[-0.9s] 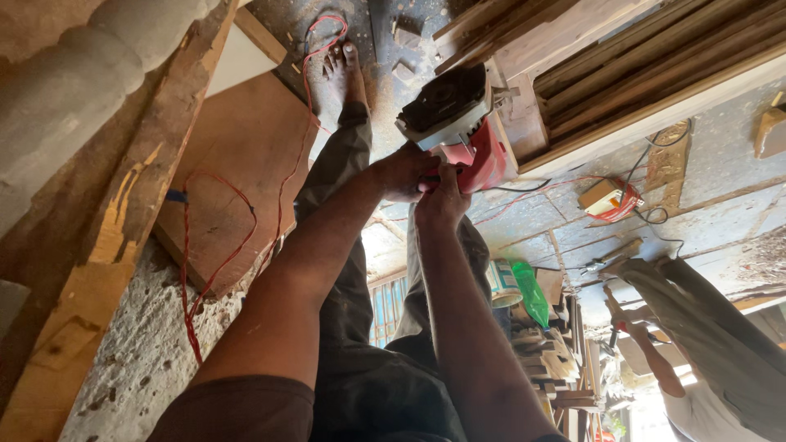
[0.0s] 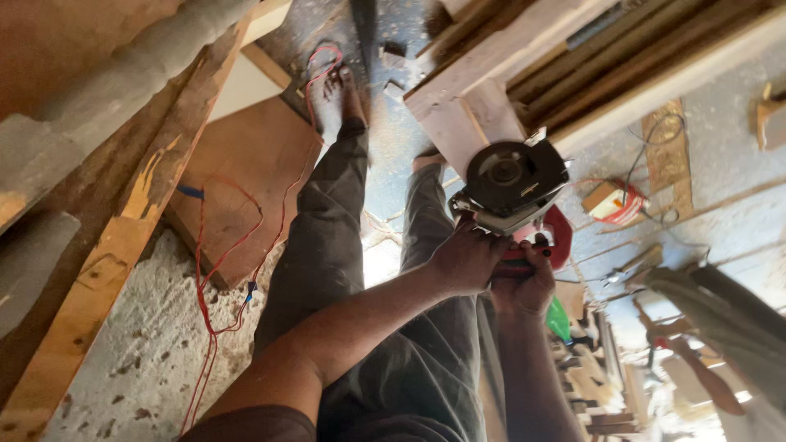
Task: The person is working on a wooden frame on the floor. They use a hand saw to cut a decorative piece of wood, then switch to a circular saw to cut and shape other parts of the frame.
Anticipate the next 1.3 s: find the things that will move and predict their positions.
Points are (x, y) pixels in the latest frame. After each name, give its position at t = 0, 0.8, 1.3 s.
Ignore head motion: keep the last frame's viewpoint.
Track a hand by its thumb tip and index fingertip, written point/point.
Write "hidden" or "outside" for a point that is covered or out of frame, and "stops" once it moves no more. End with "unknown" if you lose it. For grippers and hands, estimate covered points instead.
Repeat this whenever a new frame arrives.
red and black electric router: (516, 200) (518, 294) (597, 378)
left hand: (497, 264)/(504, 241) (498, 343)/(515, 313) (449, 284)/(446, 263)
right hand: (529, 252)/(527, 240) (523, 327)/(521, 317) (594, 405)/(593, 401)

